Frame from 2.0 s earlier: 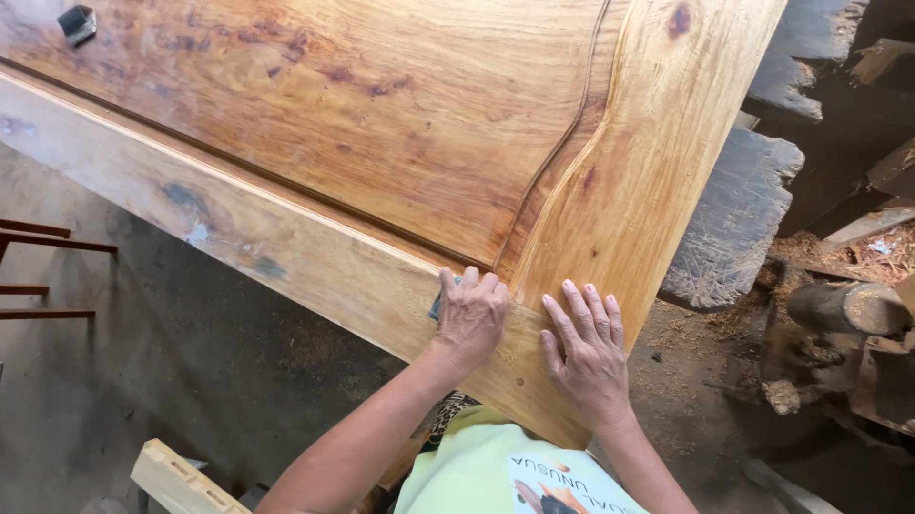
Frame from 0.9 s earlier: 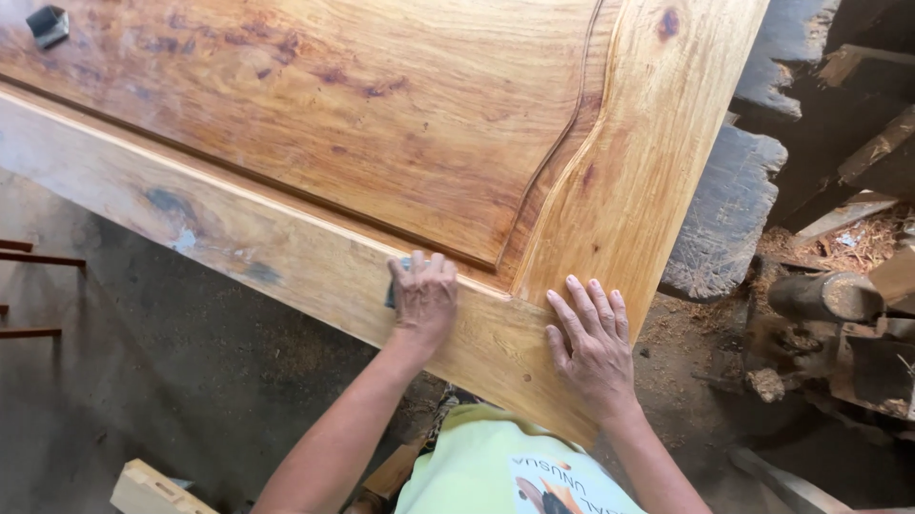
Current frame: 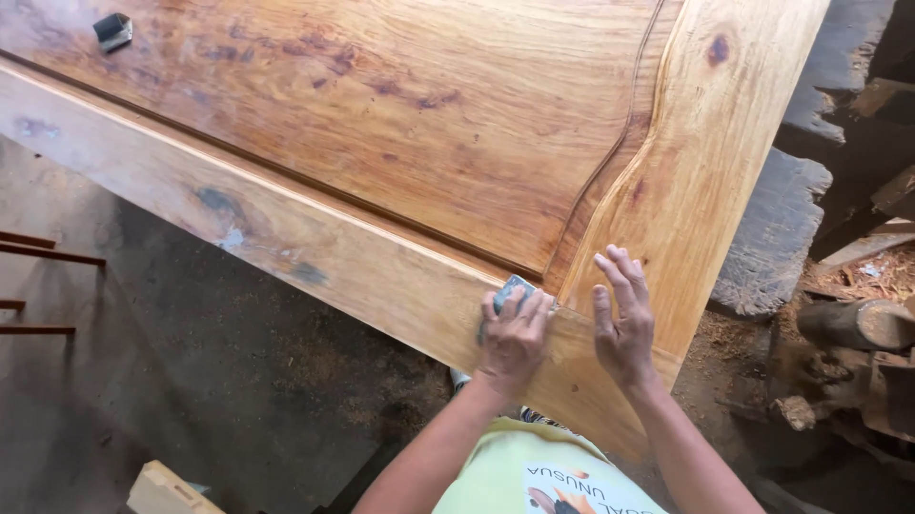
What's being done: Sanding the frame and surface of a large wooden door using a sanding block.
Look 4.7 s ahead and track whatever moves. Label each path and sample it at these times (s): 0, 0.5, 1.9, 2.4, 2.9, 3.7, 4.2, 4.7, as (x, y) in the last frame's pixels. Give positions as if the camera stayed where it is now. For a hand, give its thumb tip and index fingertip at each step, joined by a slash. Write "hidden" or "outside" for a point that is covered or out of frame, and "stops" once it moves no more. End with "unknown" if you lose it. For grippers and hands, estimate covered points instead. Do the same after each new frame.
folded gray sandpaper: (516, 294) (353, 219) (404, 232) (419, 216) (426, 253) (485, 273) (471, 270) (416, 253)
left hand: (543, 307)/(539, 299) (376, 223)/(375, 211) (381, 202)/(405, 199) (409, 226)/(422, 218) (436, 267)/(460, 256) (490, 278)/(515, 277) (481, 276)/(501, 274) (432, 262)/(451, 259)
right hand: (598, 288)/(593, 261) (497, 319)/(509, 284) (617, 314)/(652, 292) (620, 316)/(656, 295) stops

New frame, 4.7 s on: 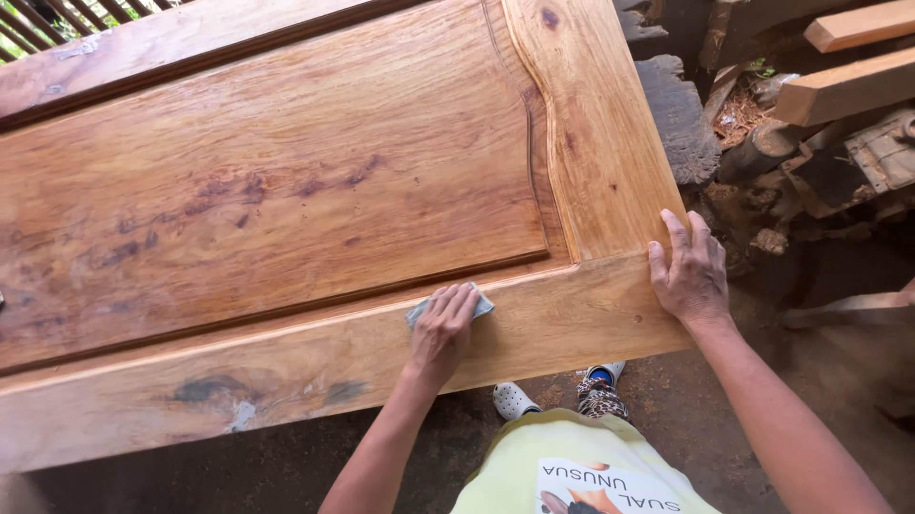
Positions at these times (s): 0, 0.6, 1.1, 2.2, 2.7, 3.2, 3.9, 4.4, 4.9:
folded gray sandpaper: (452, 307) (382, 319) (420, 318) (498, 277) (559, 262) (562, 265) (531, 275) (550, 274) (462, 293)
left hand: (470, 305)/(484, 292) (395, 323)/(403, 302) (458, 309)/(460, 299) (498, 288)/(501, 289) (552, 273)/(552, 279) (547, 277)/(548, 282) (534, 284)/(531, 290) (548, 282)/(545, 289) (453, 300)/(461, 306)
right hand: (653, 245)/(665, 211) (541, 295)/(532, 266) (534, 307)/(527, 282) (625, 250)/(626, 227) (626, 250)/(629, 228) (628, 250)/(632, 226) (630, 253)/(635, 230) stops

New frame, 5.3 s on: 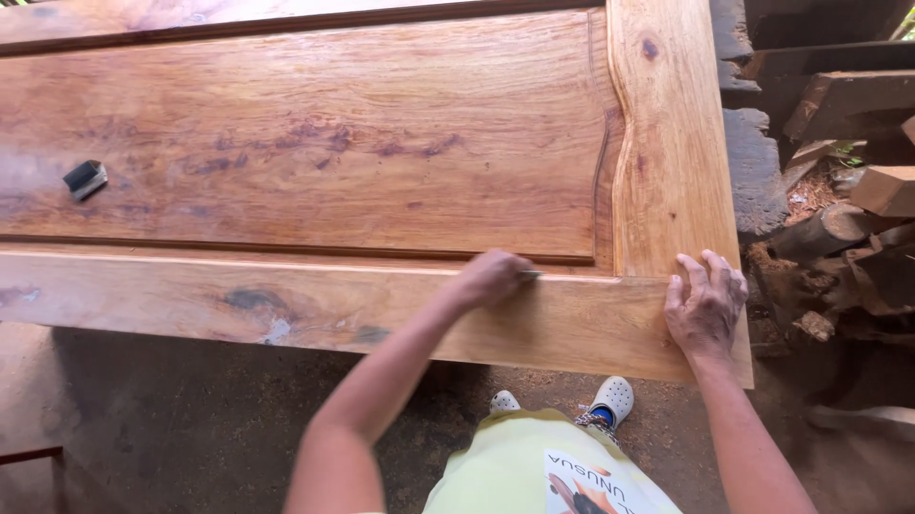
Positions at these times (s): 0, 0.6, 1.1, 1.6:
folded gray sandpaper: (526, 274) (529, 266) (470, 274) (471, 278)
right hand: (676, 276)/(682, 256) (601, 294)/(596, 269) (590, 285)/(591, 262) (604, 281)/(606, 266)

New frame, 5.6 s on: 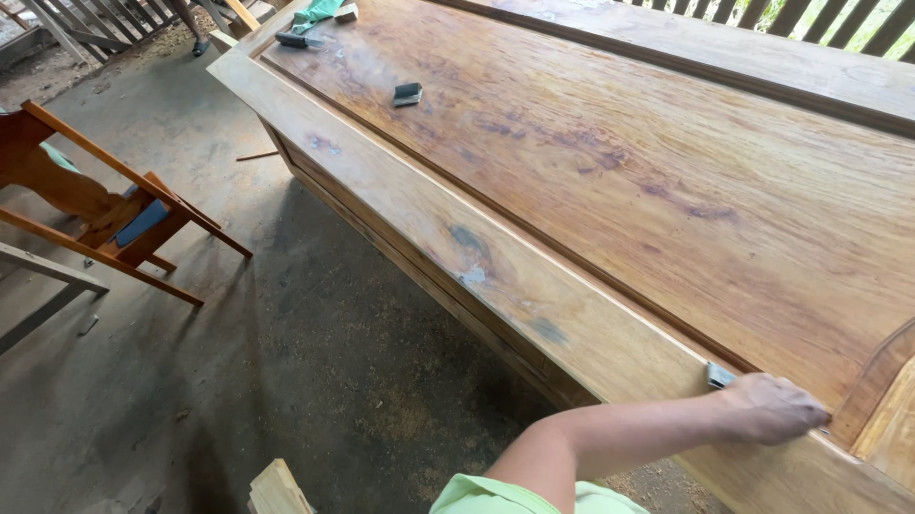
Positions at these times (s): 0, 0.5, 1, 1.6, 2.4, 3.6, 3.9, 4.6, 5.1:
folded gray sandpaper: (726, 378) (650, 335) (651, 333) (716, 368) (682, 353) (673, 329) (665, 326) (587, 260) (726, 362)
left hand: (800, 418)/(783, 428) (707, 361)/(711, 373) (711, 359)/(702, 369) (703, 374)/(705, 368) (633, 331)/(673, 337) (659, 326)/(667, 332) (630, 304)/(642, 307) (566, 254)/(577, 254) (692, 349)/(701, 352)

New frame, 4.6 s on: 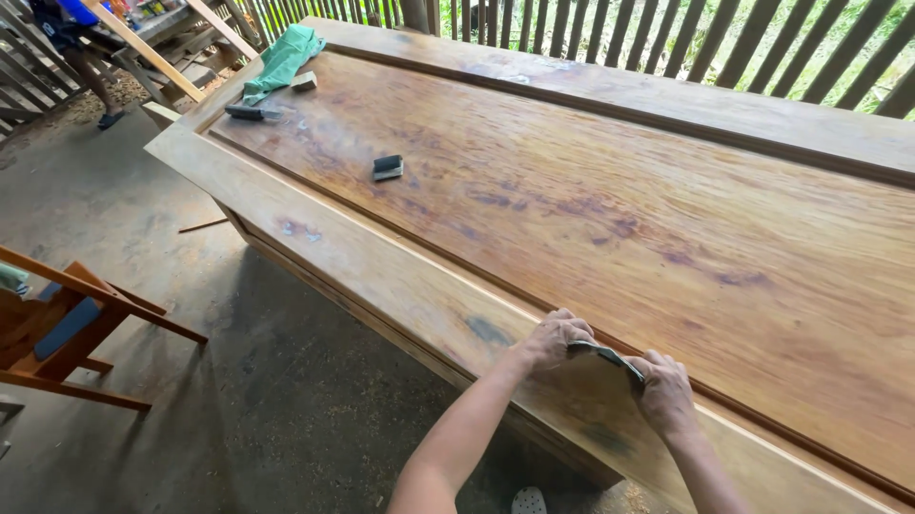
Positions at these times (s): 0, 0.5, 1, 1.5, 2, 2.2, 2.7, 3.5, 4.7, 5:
folded gray sandpaper: (608, 354) (778, 464) outside (667, 422) (477, 310) (453, 294) (481, 313) (749, 447) (680, 414) (558, 349)
left hand: (581, 347)/(595, 348) (739, 450)/(749, 454) outside (645, 415)/(649, 408) (465, 310)/(476, 299) (441, 293)/(453, 286) (468, 313)/(480, 304) (712, 438)/(725, 436) (651, 406)/(654, 412) (540, 345)/(547, 349)
right hand: (625, 369)/(620, 363) (801, 493)/(786, 468) outside (689, 459)/(676, 426) (492, 329)/(498, 321) (471, 315)/(476, 309) (493, 327)/(501, 327) (784, 483)/(772, 455) (707, 440)/(689, 433) (579, 372)/(572, 367)

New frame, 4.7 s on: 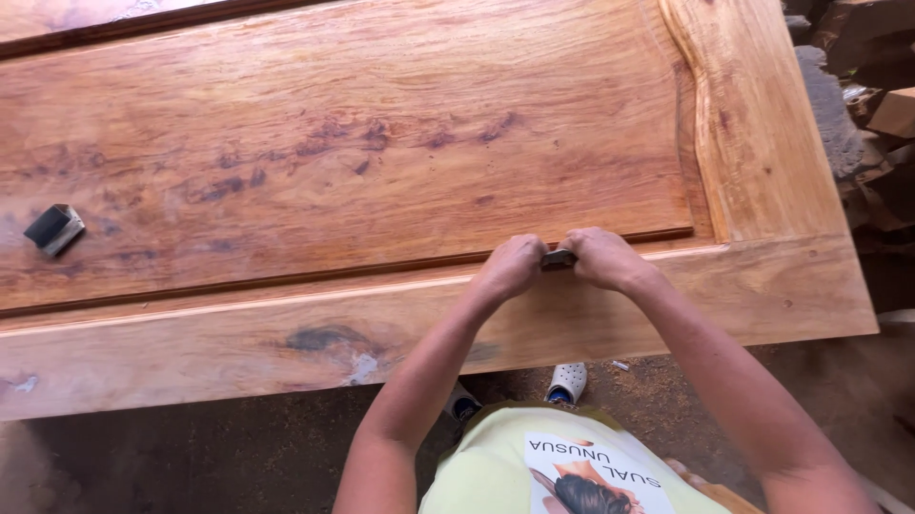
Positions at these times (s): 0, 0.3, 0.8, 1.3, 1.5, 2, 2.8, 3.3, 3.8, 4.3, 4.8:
folded gray sandpaper: (558, 257) (425, 277) (309, 287) (464, 274) (559, 263) (698, 240) (464, 272) (330, 288) (522, 267) (696, 254) (502, 272)
left hand: (533, 267)/(538, 270) (406, 288)/(415, 286) (296, 299)/(311, 293) (448, 287)/(463, 280) (539, 278)/(551, 274) (669, 250)/(670, 251) (443, 284)/(456, 278) (312, 299)/(333, 292) (500, 281)/(512, 274) (671, 253)/(675, 259) (478, 278)/(484, 279)
right hand: (589, 265)/(573, 268) (459, 283)/(450, 281) (342, 294)/(334, 289) (493, 276)/(483, 273) (588, 267)/(575, 266) (736, 248)/(713, 247) (498, 278)/(484, 276) (365, 291)/(357, 290) (553, 275)/(540, 271) (724, 263)/(693, 250) (532, 282)/(514, 275)

